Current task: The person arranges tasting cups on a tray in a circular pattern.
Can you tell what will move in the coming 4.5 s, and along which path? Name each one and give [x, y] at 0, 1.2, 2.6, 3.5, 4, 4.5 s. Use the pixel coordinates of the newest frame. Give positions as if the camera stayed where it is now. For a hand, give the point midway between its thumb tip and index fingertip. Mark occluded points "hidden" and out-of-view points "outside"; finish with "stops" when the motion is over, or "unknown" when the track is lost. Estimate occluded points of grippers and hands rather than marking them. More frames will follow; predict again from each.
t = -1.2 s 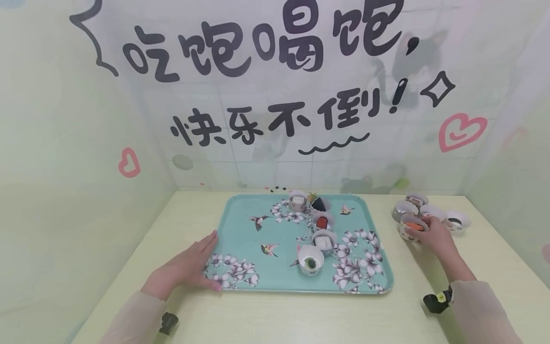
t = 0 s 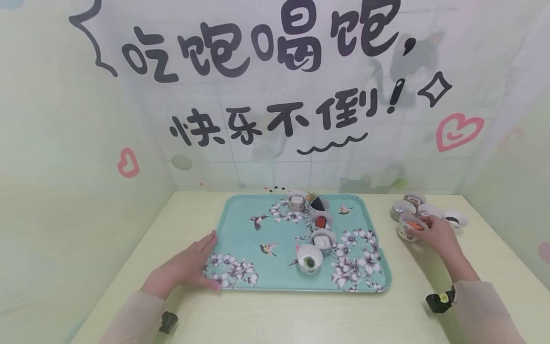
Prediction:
white cup with orange salmon sushi: [412, 228] [389, 217] [328, 215] [291, 233] [286, 244] [285, 249]
right hand: [407, 225] [380, 215] [320, 213] [282, 230] [276, 242] [276, 247]

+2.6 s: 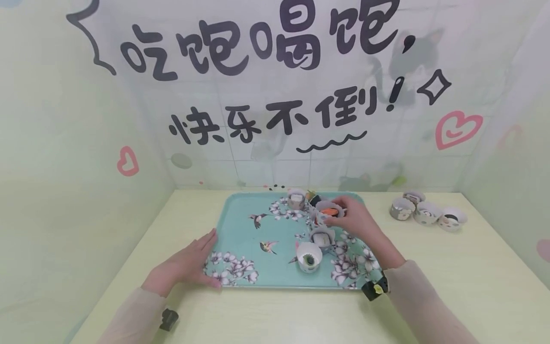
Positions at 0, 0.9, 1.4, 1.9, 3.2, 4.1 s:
white cup with orange salmon sushi: [327, 213] [290, 231] [285, 242] [285, 247] stops
right hand: [320, 211] [281, 228] [275, 240] [276, 245] [286, 234] [314, 224]

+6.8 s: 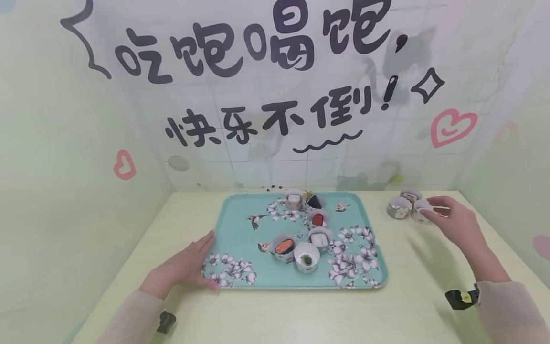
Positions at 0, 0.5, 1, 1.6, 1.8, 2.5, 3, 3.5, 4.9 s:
white cup with black-banded sushi: [448, 217] [448, 217] [448, 217] [448, 217] [448, 217] [448, 217] [448, 218] [450, 221] [427, 210]
right hand: [416, 205] [435, 202] [452, 201] [452, 207] [451, 208] [446, 214] [446, 215] [449, 217] [421, 205]

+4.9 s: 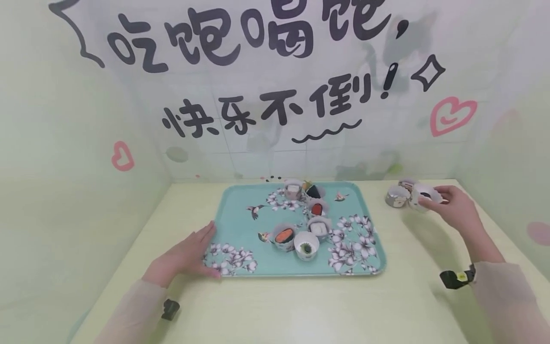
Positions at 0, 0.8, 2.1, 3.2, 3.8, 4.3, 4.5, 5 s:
white cup with black-banded sushi: [425, 198] [385, 191] [315, 192] [272, 212] [268, 224] stops
right hand: [419, 194] [376, 187] [307, 190] [264, 210] [260, 221] [260, 224] [260, 225] [263, 219]

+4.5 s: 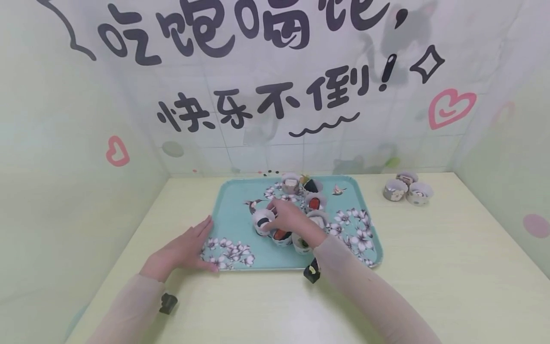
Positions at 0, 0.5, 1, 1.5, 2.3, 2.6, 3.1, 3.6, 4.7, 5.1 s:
right hand: [257, 219] [260, 214] [271, 208] [286, 204] [321, 197] [335, 193] [355, 185] [380, 177] [417, 174] [418, 180]

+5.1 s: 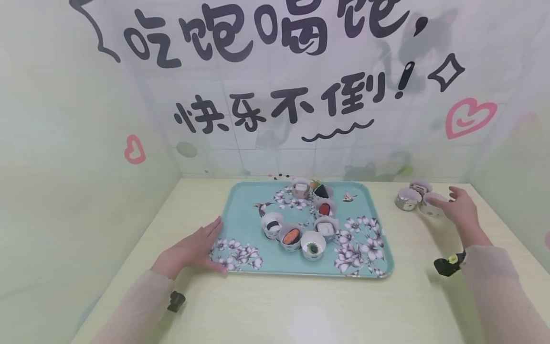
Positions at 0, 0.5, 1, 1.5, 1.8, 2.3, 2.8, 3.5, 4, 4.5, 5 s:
white cup with pale pink sushi: [433, 204] [434, 203] [435, 204] [438, 205] [437, 204] [430, 203] [417, 197] [385, 191] [362, 189] [338, 190] [308, 195]
right hand: [433, 190] [431, 203] [431, 204] [436, 202] [432, 202] [423, 199] [410, 193] [377, 189] [354, 187] [330, 189] [302, 192]

